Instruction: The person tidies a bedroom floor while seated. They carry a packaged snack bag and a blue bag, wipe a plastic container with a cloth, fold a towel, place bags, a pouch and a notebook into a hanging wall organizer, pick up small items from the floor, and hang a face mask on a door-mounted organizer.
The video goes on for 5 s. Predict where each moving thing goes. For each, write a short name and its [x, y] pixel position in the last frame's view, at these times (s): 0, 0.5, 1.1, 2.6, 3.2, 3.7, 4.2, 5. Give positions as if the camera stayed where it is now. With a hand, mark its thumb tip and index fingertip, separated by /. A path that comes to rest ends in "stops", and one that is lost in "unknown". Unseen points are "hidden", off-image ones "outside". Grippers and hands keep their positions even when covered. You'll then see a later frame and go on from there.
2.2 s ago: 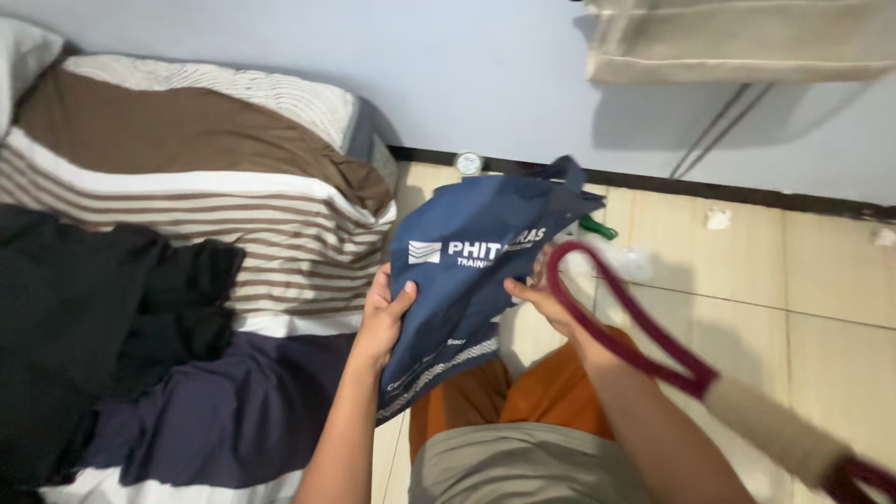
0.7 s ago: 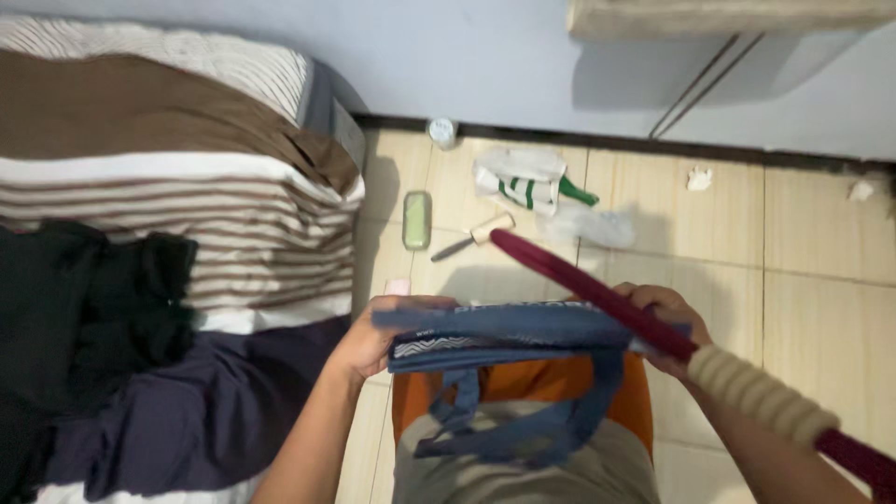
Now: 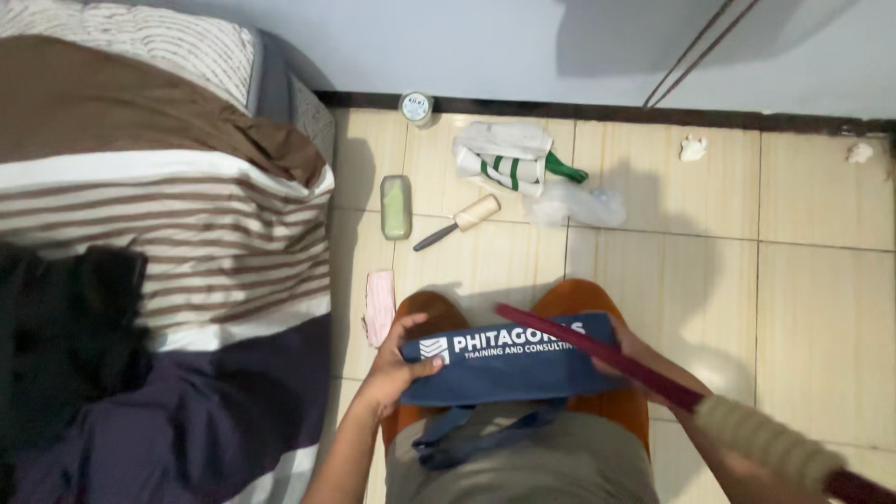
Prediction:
navy blue Phitagoras tote bag: [511, 361] [527, 245] [485, 238] [478, 256] stops
white bag with green print and handles: [507, 157] [507, 157] [507, 157] [539, 247] [501, 315] [523, 374] [538, 402] [540, 450]
left hand: [443, 364]/[430, 318] [492, 259]/[486, 229] [494, 272]/[480, 226] [486, 292]/[483, 251] [443, 343]/[460, 319] [438, 353]/[446, 332] [469, 387]/[459, 360] [465, 428]/[468, 423]
right hand: [582, 345]/[583, 319] [562, 245]/[579, 225] [501, 270]/[500, 236] [591, 240]/[620, 139] [650, 337]/[569, 282] [589, 329]/[577, 313] [564, 365]/[579, 298] [603, 435]/[580, 416]

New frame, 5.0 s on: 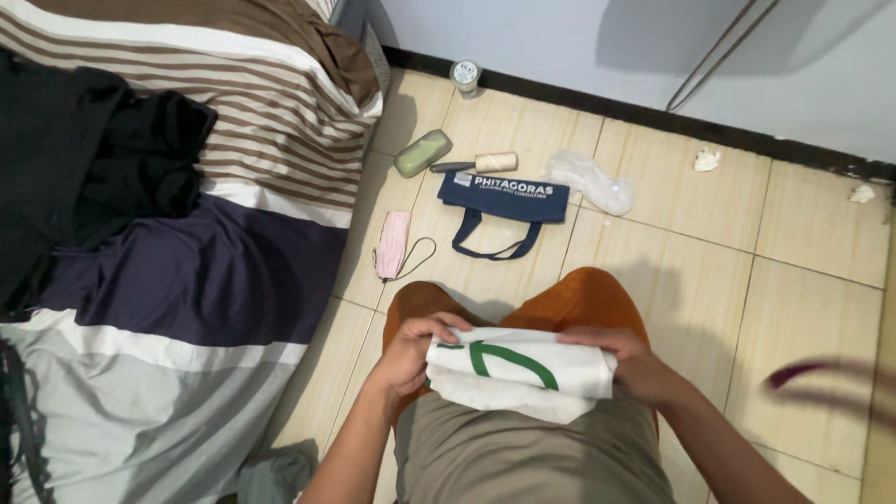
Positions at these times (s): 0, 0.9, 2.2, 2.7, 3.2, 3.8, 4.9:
white bag with green print and handles: [518, 371] [506, 187] stops
thin white plastic bag: [589, 182] [589, 182] [601, 189] [635, 194] [537, 299] [543, 271] [569, 262]
left hand: [453, 342]/[457, 336] [480, 192]/[504, 164] [524, 234]/[520, 208] [558, 239]/[542, 198] [418, 213]/[430, 205] [389, 223]/[389, 199] [543, 232]/[557, 222]
right hand: [579, 371]/[561, 352] [528, 170]/[519, 135] [611, 178]/[616, 185] [640, 223]/[650, 185] [593, 307]/[570, 261] [682, 304]/[684, 257] [647, 246]/[632, 262]

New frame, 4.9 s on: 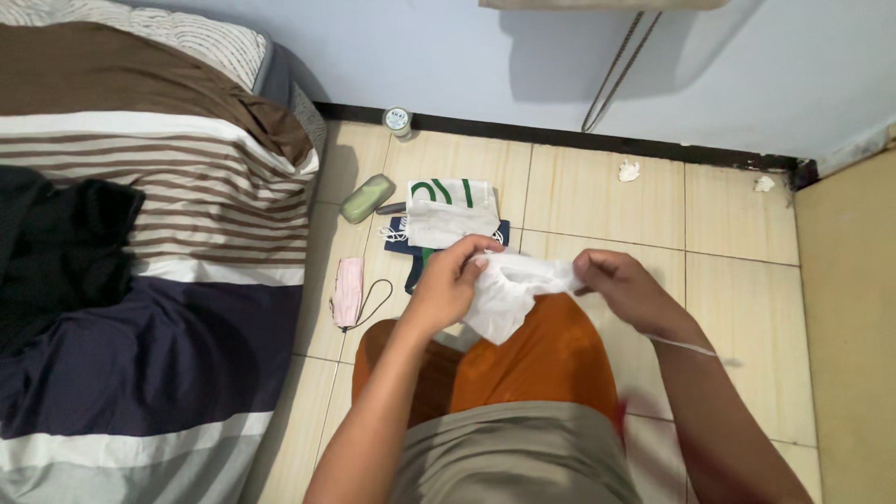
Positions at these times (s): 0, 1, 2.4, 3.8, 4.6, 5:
thin white plastic bag: [511, 287] [536, 287] [595, 262] [609, 251] [556, 260] [582, 259]
crumpled white tissue: [629, 171] [629, 171] [681, 188] hidden hidden hidden
left hand: [482, 263]/[494, 250] [512, 294]/[532, 292] [592, 269]/[585, 205] [574, 242]/[591, 198] [480, 249]/[486, 198] [544, 206]/[558, 212]
right hand: [580, 260]/[571, 278] [566, 305]/[560, 301] [644, 190]/[660, 174] [612, 274]/[610, 245] [630, 289]/[627, 269] [703, 273]/[684, 261]

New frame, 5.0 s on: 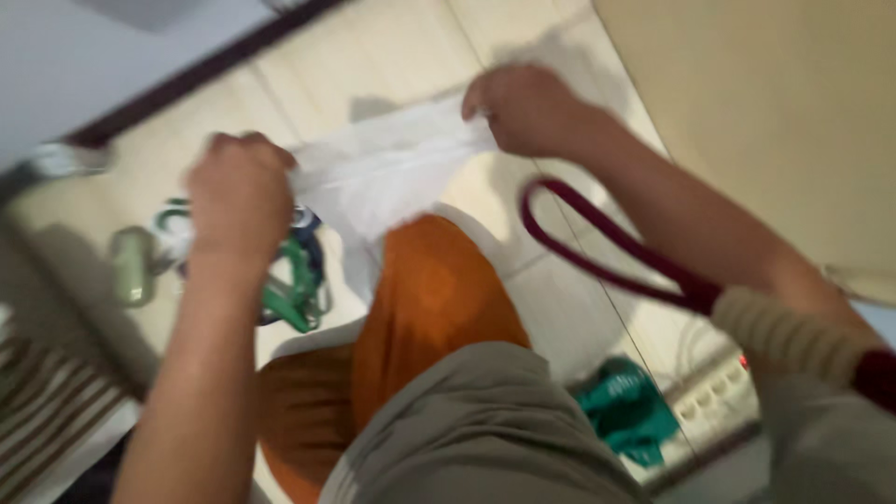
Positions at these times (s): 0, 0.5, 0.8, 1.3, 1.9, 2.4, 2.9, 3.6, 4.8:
navy blue Phitagoras tote bag: [305, 245] [305, 245] [305, 245] [305, 245] [305, 245] [250, 239] [217, 270] [160, 367] outside
white bag with green print and handles: [179, 235] [179, 235] [179, 235] [179, 235] [218, 240] [243, 229] [272, 221] [292, 350] outside
thin white plastic bag: [389, 165] [453, 93] [479, 67] [491, 53] stops
left hand: [266, 179]/[291, 169] [367, 97]/[377, 50] [396, 54]/outside [253, 202]/[232, 188] [256, 255]/[263, 265] [288, 252]/[291, 258] [262, 286]/[207, 249] [245, 306]/[118, 313] outside

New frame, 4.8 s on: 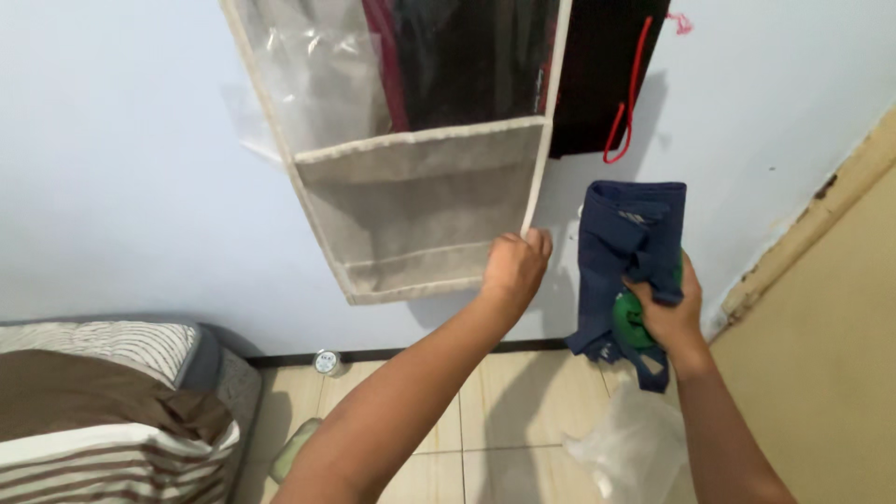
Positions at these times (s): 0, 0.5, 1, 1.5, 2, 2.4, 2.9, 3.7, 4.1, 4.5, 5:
navy blue Phitagoras tote bag: [630, 259] [444, 251] [360, 267] [398, 279] stops
white bag with green print and handles: [633, 315] [457, 223] [379, 242] [430, 252] stops
clear plastic bag: [311, 91] [311, 91] [311, 91] [311, 91] [319, 106] [337, 89] [348, 393] [490, 469] [498, 477] [473, 423] [473, 423]
black paper bag with red cord handles: [539, 63] [539, 63] [539, 63] [539, 63] [527, 73] [565, 76] [559, 91] [531, 168] [531, 168] [531, 168] [494, 40]
maroon fabric pouch: [395, 63] [395, 63] [395, 63] [395, 63] [395, 63] [395, 63] [395, 63] [395, 63] [395, 63] [395, 63] [406, 7]
left hand: [529, 255]/[533, 233] [535, 302]/[530, 296] [520, 323]/[512, 325] [267, 130]/[231, 107] [304, 91]/[250, 53] [373, 142]/[327, 49] [339, 400]/[294, 380] [376, 460]/[369, 403] [379, 469]/[390, 446] [417, 394]/[375, 358] [354, 137]/[343, 115]
right hand: [624, 270]/[649, 236] [497, 250]/[455, 206] [432, 285]/[391, 245] [707, 102]/[686, 76] [566, 113]/[576, 68] [604, 116]/[607, 72] [641, 141]/[660, 99] [582, 438]/[567, 406] [610, 427]/[590, 409] [541, 389]/[566, 372] [567, 84]/[560, 35]

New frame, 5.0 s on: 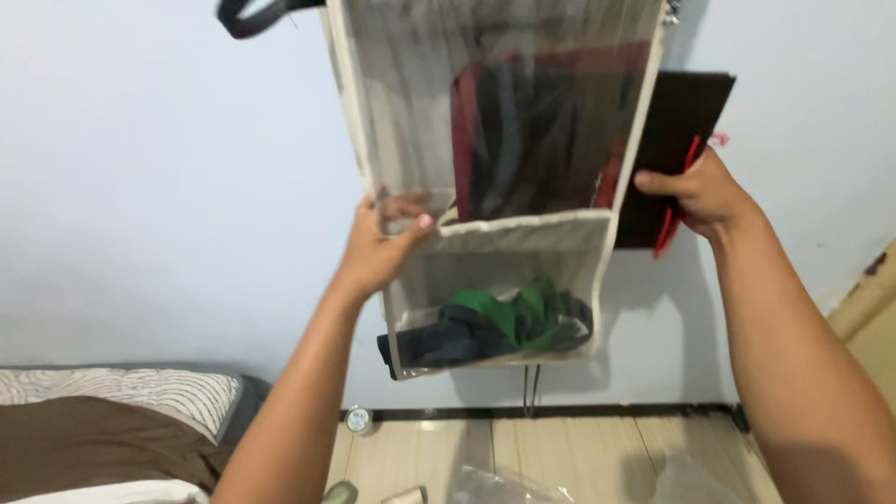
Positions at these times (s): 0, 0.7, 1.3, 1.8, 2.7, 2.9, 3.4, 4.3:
black paper bag with red cord handles: [595, 151] [808, 349] outside outside stops
maroon fabric pouch: [497, 112] [776, 234] [429, 472] outside stops
pale yellow drawstring bag: hidden [870, 206] outside outside outside outside outside outside
left hand: [431, 213]/[420, 193] [449, 429]/[418, 387] outside outside outside/[426, 489] outside outside outside
right hand: [633, 174]/[624, 130] [873, 435]/[881, 408] outside outside [537, 491]/[541, 442] [532, 489]/[515, 465] outside/[550, 478] outside

